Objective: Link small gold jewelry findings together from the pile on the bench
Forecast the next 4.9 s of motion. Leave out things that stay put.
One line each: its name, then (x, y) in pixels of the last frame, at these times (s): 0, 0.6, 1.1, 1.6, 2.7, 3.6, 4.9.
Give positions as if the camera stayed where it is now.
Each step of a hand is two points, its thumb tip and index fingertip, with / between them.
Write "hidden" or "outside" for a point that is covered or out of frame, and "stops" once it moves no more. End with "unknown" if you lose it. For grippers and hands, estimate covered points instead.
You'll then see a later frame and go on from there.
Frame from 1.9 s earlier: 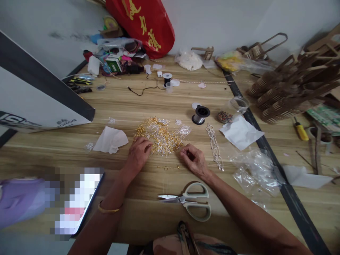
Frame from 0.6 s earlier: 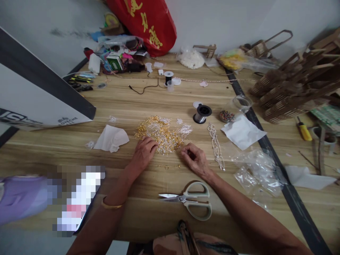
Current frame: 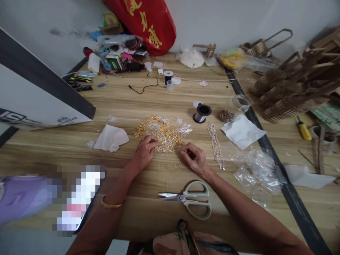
left hand: (155, 145)/(163, 145) (152, 146)/(161, 149) (155, 148)/(166, 148) (154, 147)/(164, 146) (165, 146)/(166, 147) (164, 146)/(166, 149) (168, 147)/(167, 143)

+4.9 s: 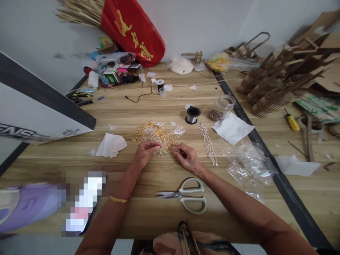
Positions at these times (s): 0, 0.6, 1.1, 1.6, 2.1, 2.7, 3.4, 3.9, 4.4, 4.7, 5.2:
left hand: (161, 148)/(160, 145) (164, 148)/(163, 147) (162, 148)/(162, 146) (169, 155)/(168, 153) stops
right hand: (175, 153)/(175, 154) (174, 155)/(173, 157) (174, 155)/(173, 156) (174, 156)/(173, 157) (174, 157)/(172, 157) (174, 157)/(172, 157) (173, 157)/(171, 157) (173, 157)/(171, 157) (172, 157)/(171, 158) (172, 158)/(170, 158) (171, 158)/(168, 156)

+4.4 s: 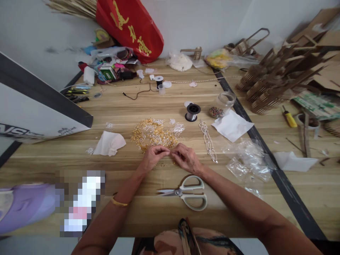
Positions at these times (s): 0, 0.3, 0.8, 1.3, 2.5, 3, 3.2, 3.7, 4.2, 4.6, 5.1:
left hand: (171, 154)/(170, 153) (171, 154)/(170, 153) (170, 154)/(169, 153) (169, 154)/(169, 154) (168, 153)/(167, 153) (169, 155)/(168, 154) (169, 154)/(168, 153) (169, 154)/(169, 154) (141, 139)/(142, 139) (138, 142)/(139, 143) (164, 150)/(166, 152)

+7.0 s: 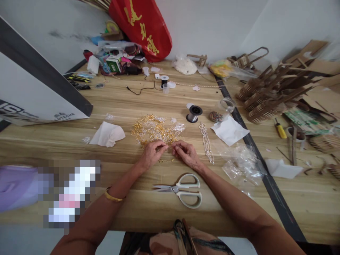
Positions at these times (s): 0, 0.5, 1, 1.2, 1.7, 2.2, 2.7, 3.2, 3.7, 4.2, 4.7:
thin clear beading line with gold beads: (161, 161) (161, 161) (161, 161) (160, 161) (161, 161) (162, 161) (174, 146) stops
left hand: (168, 147)/(166, 151) (168, 146)/(166, 151) (169, 148)/(168, 152) (169, 149)/(168, 152) (170, 149)/(169, 152) (169, 150)/(170, 151) (172, 160)/(172, 161) (172, 160)/(171, 162) (173, 161)/(171, 163) (171, 158)/(172, 160) (170, 155)/(171, 156)
right hand: (175, 148)/(172, 148) (175, 147)/(172, 147) (171, 152)/(171, 150) (172, 151)/(171, 151) (172, 151)/(171, 152) (174, 149)/(174, 150) (178, 144)/(178, 145) (180, 140)/(181, 143) (181, 140)/(182, 143) (181, 141)/(181, 143) (179, 143)/(180, 146)

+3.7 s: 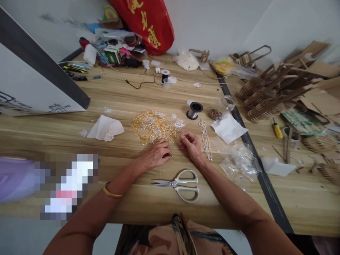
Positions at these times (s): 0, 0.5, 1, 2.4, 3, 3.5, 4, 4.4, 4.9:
thin clear beading line with gold beads: (177, 141) (176, 141) (175, 141) (174, 142) (172, 146) (171, 146) (172, 145) stops
left hand: (172, 157)/(170, 158) (171, 154)/(171, 156) (169, 150)/(170, 152) (172, 154)/(172, 155) (170, 154)/(171, 156) (170, 155)/(171, 156) (170, 157)/(171, 158) (170, 157)/(173, 157) (173, 155)/(174, 156)
right hand: (181, 136)/(182, 139) (181, 137)/(181, 139) (180, 139)/(180, 142) (177, 142)/(176, 145) (173, 147)/(172, 149) (174, 147)/(173, 148) (174, 146)/(173, 146) (175, 142)/(175, 144) (175, 142)/(174, 144)

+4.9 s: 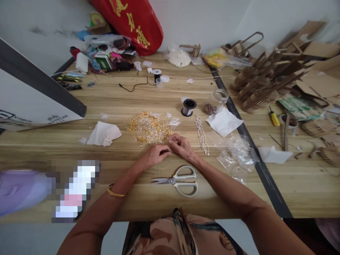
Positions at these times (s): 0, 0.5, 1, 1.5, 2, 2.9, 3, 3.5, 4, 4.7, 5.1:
right hand: (169, 141)/(170, 143) (171, 140)/(171, 142) (172, 138)/(174, 141) (172, 140)/(173, 142) (167, 149)/(166, 150) (174, 140)/(174, 142) (174, 141)/(174, 142) (168, 149)/(166, 149) (168, 149)/(166, 150) (171, 140)/(172, 142) (170, 141)/(172, 142)

